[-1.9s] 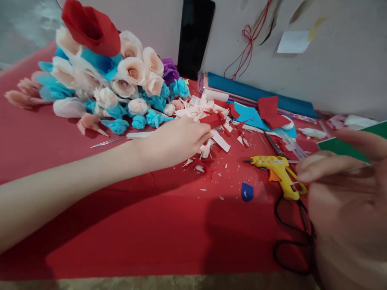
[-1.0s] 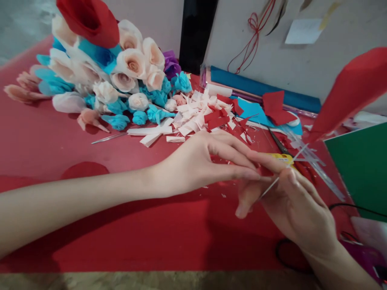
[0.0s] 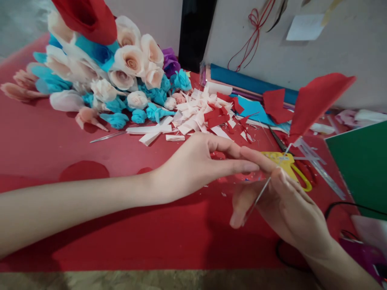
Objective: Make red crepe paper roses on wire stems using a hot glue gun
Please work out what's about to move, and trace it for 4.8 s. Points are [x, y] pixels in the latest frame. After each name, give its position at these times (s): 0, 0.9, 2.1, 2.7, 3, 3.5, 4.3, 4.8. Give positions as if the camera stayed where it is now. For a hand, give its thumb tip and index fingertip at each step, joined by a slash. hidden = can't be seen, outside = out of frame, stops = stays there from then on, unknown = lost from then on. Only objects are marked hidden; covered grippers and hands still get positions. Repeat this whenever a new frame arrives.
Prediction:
red crepe paper rose on wire stem: [314, 101] [283, 112] [275, 113] [277, 110] [272, 113] [314, 100] outside outside
left hand: [260, 166]/[255, 172] [260, 170]/[264, 172] [256, 163]/[254, 168] [257, 164]/[246, 174] [258, 172]/[241, 177] [242, 143]/[238, 144] [251, 159]/[244, 166] [244, 164]/[254, 167]
right hand: [276, 168]/[240, 148] [264, 169]/[229, 152] [254, 166]/[213, 168] [288, 167]/[221, 158] [280, 168]/[216, 162] [307, 156]/[250, 139] [253, 202]/[263, 139] [243, 201]/[244, 211]

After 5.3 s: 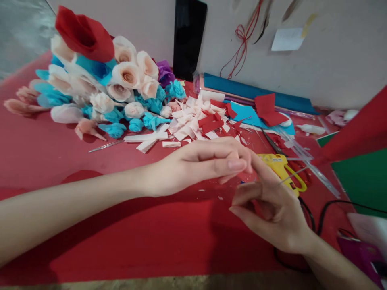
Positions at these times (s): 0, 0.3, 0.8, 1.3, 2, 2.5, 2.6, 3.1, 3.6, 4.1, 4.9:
red crepe paper rose on wire stem: [362, 130] [356, 131] [363, 200] [372, 193] [379, 152] [372, 151] [371, 151] [377, 157] [377, 165] outside [377, 160]
left hand: [244, 165]/[220, 186] [252, 180]/[240, 192] [244, 210]/[245, 208] [228, 198]/[225, 204] [212, 150]/[210, 157] [213, 137]/[203, 147] [212, 135]/[220, 134] [213, 112]/[241, 130] [225, 117]/[265, 133] [224, 104]/[257, 119] [236, 169]/[233, 169]
right hand: [232, 204]/[240, 151] [228, 209]/[241, 146] [224, 214]/[233, 153] [281, 175]/[238, 156] [327, 139]/[263, 140] [313, 142]/[257, 144] [312, 142]/[256, 143] [301, 150]/[253, 157] [293, 163]/[245, 156] [329, 157]/[267, 148] [293, 165]/[271, 187]

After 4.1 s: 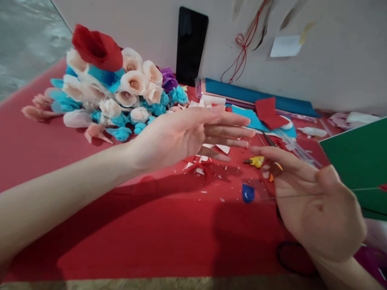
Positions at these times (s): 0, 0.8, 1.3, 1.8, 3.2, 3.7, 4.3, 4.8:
red crepe paper rose on wire stem: [383, 188] [365, 162] [371, 167] [369, 163] [369, 154] [356, 160] [356, 182] [360, 205]
left hand: [224, 110]/[255, 124] [236, 171]/[234, 171] [237, 153]/[233, 157] [224, 141]/[221, 143] [214, 151]/[205, 154] [242, 202]/[232, 198] [241, 185]/[226, 198] [243, 185]/[235, 196]
right hand: [324, 160]/[266, 151] [290, 167]/[269, 188] [288, 165]/[266, 184] [286, 160]/[261, 177] [273, 170]/[254, 199] [235, 189]/[246, 211] [233, 195]/[242, 216] [241, 190]/[246, 212]

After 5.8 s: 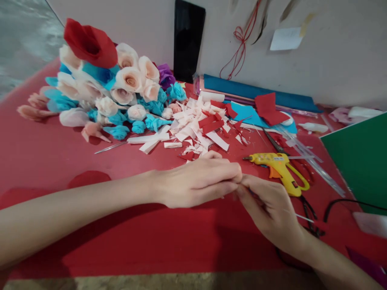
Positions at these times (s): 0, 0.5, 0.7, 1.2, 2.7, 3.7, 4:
red crepe paper rose on wire stem: [357, 240] [351, 220] [363, 215] [362, 216] [359, 262] [247, 157] [247, 158]
left hand: [238, 185]/[228, 193] [233, 176]/[219, 188] [230, 153]/[208, 167] [230, 155]/[241, 152] [237, 191]/[253, 189] [251, 183]/[254, 187] [250, 183]/[251, 197]
right hand: [234, 187]/[241, 204] [230, 185]/[236, 201] [239, 180]/[240, 196] [240, 178]/[240, 195] [236, 195]/[224, 201] [225, 200]/[241, 211] [250, 185]/[236, 205]

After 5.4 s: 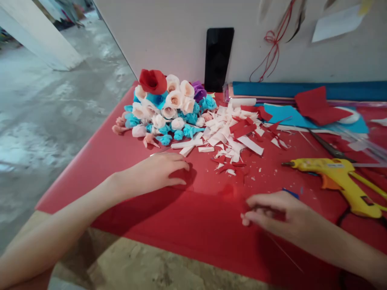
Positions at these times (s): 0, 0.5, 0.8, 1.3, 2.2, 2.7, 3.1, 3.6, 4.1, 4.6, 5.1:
red crepe paper rose on wire stem: [233, 198] [229, 222] [228, 222] [229, 222] [330, 188] [326, 206] [295, 197] [312, 189] [306, 185] [301, 180] [303, 176]
red crepe paper petal: hidden [186, 182] [183, 184] [178, 182] [274, 183] [291, 162] [307, 170] [312, 173] [320, 177] [319, 168] [325, 175]
left hand: [188, 179]/[191, 176] [184, 180]/[190, 173] [181, 180]/[191, 183] [182, 174]/[187, 175] [282, 204]/[295, 188] [297, 167]/[306, 183] [304, 177]/[317, 194] [332, 220]/[371, 221] [339, 225]/[335, 217] [335, 215]/[341, 196] [298, 213]/[340, 172]
right hand: [250, 214]/[257, 226] [241, 232]/[248, 237] [240, 232]/[245, 236] [242, 235]/[237, 229] [302, 207]/[295, 202] [316, 228]/[303, 235] [307, 223]/[293, 229] [310, 216]/[298, 233] [310, 212]/[303, 232] [307, 217]/[294, 215] [321, 210]/[324, 241]

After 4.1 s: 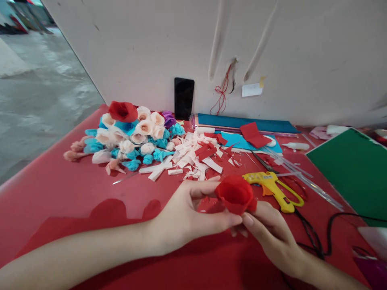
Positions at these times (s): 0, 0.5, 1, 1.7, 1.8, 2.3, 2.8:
red crepe paper rose on wire stem: [235, 195] [232, 192] [233, 189] [220, 204] [219, 206] [209, 222] [202, 226]
red crepe paper petal: [241, 188] [239, 182] [244, 187] [234, 204] [235, 205] [219, 220] [208, 225]
left hand: [244, 219]/[245, 214] [243, 213]/[247, 200] [230, 217]/[246, 184] [214, 215]/[237, 194] [216, 215]/[234, 205] [211, 226]/[213, 225] [199, 237]/[203, 234]
right hand: [239, 215]/[239, 232] [238, 219]/[232, 219] [244, 212]/[250, 235] [237, 224]/[249, 242] [235, 224]/[250, 241] [221, 231]/[245, 234] [212, 241]/[230, 246]

